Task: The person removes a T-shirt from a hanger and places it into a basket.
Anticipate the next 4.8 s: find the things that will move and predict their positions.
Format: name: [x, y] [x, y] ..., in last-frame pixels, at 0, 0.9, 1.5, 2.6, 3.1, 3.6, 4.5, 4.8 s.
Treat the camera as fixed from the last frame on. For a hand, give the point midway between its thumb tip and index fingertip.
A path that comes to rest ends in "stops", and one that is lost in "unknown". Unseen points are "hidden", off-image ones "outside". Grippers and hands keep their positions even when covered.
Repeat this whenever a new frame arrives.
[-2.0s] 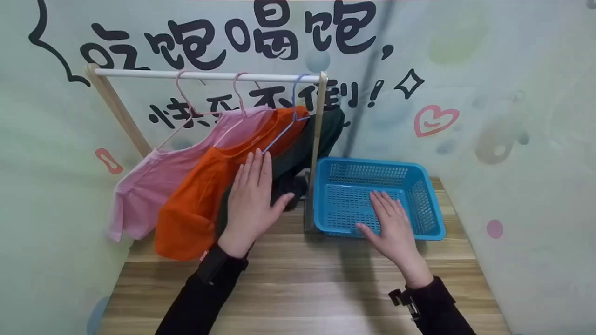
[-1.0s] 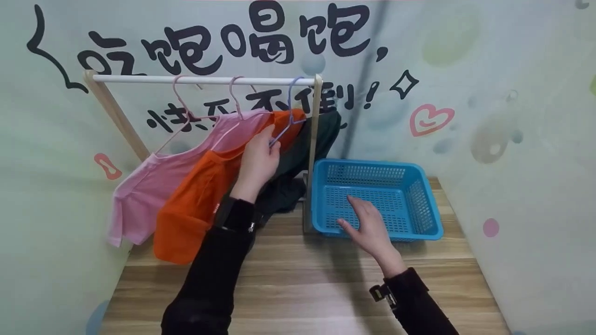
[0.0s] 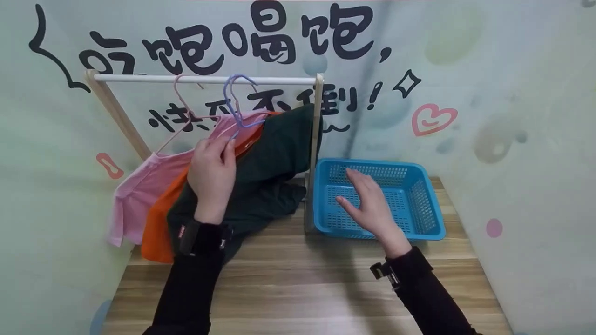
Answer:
dark green T-shirt: [259, 177] [239, 209] [246, 206] [272, 205] [270, 213] [278, 226] stops
blue wire hanger: [240, 136] [221, 187] [235, 181] [222, 177] [237, 175] [266, 186] [295, 187] [321, 180]
left hand: [232, 132] [212, 178] [226, 173] [210, 163] [219, 163] [253, 172] [255, 178] [238, 177]
right hand: [339, 176] [329, 180] [320, 167] [375, 175] [362, 187] [342, 175] [348, 182] [370, 178]

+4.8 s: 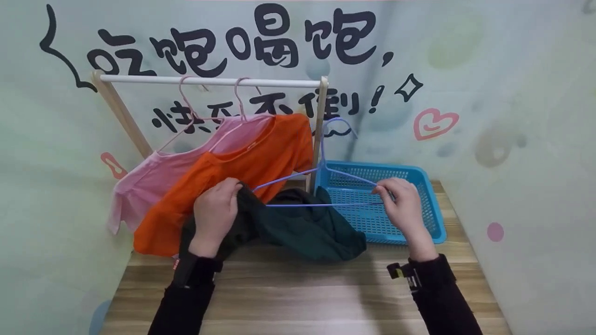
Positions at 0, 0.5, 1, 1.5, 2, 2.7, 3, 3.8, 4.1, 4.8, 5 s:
dark green T-shirt: [281, 226] [283, 229] [282, 243] stops
blue wire hanger: [322, 183] [351, 177] [326, 186] [311, 188] [261, 165] [228, 142] [255, 135] [284, 142] [282, 141] [289, 140] [289, 140]
left hand: [240, 179] [229, 182] [252, 182] [247, 195] [197, 187] [167, 179] [196, 165] [228, 161] [226, 160] [249, 183] [254, 197]
right hand: [372, 182] [397, 179] [379, 181] [363, 179] [372, 166] [365, 173] [353, 180] [315, 205] [306, 209] [292, 218] [290, 219]

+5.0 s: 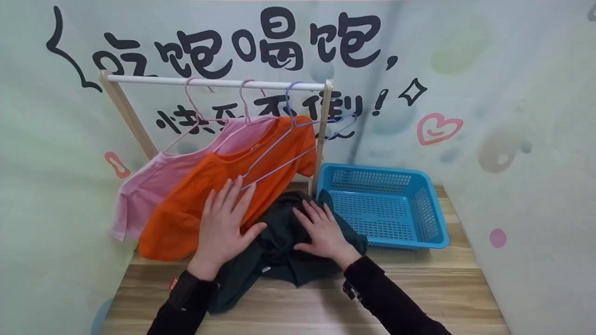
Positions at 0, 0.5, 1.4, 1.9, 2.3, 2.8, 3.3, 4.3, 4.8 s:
dark green T-shirt: [284, 245] [288, 244] [300, 231] [335, 198] [364, 176] [409, 155] [381, 204] stops
left hand: [259, 198] [266, 217] [281, 225] [298, 215] [284, 193] [256, 182] [246, 181] [239, 143] [238, 138]
right hand: [293, 221] [299, 216] [334, 182] [382, 146] [426, 118] [474, 94] [412, 166] [373, 181] [356, 188]

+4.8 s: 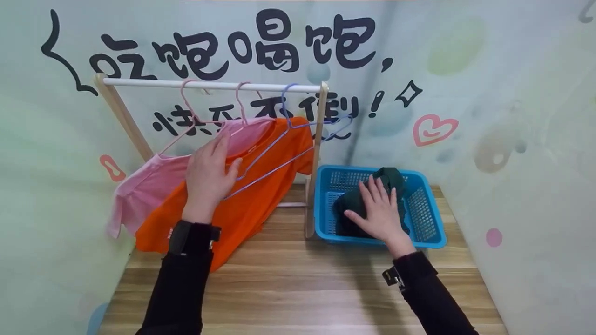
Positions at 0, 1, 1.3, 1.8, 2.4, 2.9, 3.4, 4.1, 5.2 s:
orange T-shirt: [235, 194] [230, 182] [231, 192] [232, 214] [229, 231] [231, 234] [241, 233] [246, 227] [256, 224]
pink wire hanger: [243, 129] [229, 117] [229, 134] [230, 175] [232, 209] [244, 218] [257, 215] [243, 204] [244, 197]
left hand: [233, 138] [211, 126] [208, 140] [208, 172] [208, 210] [223, 214] [234, 207] [217, 199] [215, 197]
right hand: [351, 190] [339, 204] [338, 204] [337, 206] [327, 210] [307, 213] [310, 207] [346, 196] [356, 192]

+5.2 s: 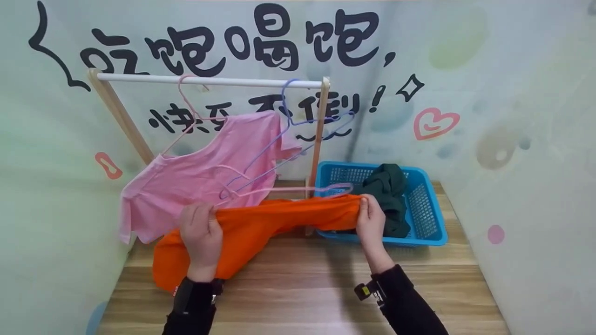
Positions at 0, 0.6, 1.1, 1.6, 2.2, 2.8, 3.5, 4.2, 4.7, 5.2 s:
orange T-shirt: [256, 225] [259, 238] [265, 240] [267, 241] [273, 242] [269, 248] stops
pink wire hanger: [244, 198] [260, 204] [283, 212] [302, 208] [340, 192] [321, 198] [312, 200] [254, 173] [192, 166] [176, 165]
left hand: [214, 199] [232, 197] [257, 200] [252, 200] [226, 205] [241, 203] [235, 208] [184, 200] [145, 208] [138, 212]
right hand: [357, 191] [351, 201] [334, 199] [351, 197] [386, 188] [374, 187] [365, 185] [383, 181] [378, 185] [374, 188]

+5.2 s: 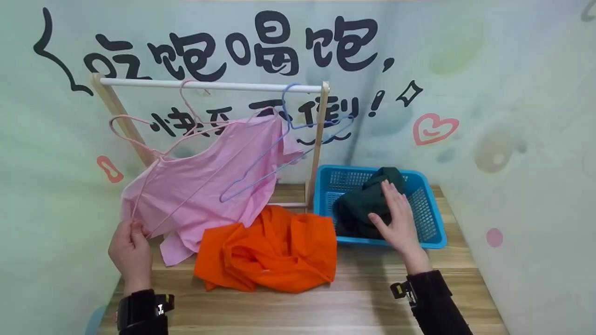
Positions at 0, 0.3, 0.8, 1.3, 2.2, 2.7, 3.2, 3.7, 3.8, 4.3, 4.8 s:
orange T-shirt: [268, 251] [268, 251] [268, 251] [268, 251] [268, 251] [266, 257] [263, 256] [289, 226] [300, 218] [356, 167] [369, 177]
pink wire hanger: [177, 169] [201, 149] [241, 132] [259, 137] stops
left hand: [139, 216] [158, 202] [185, 174] [200, 170] [192, 187] [194, 198] [195, 208] [195, 212] [196, 212] [190, 210] [183, 212]
right hand: [373, 192] [365, 195] [343, 207] [310, 225] [280, 257] [283, 260] [294, 240] [325, 180] [336, 170] [416, 112] [423, 123]

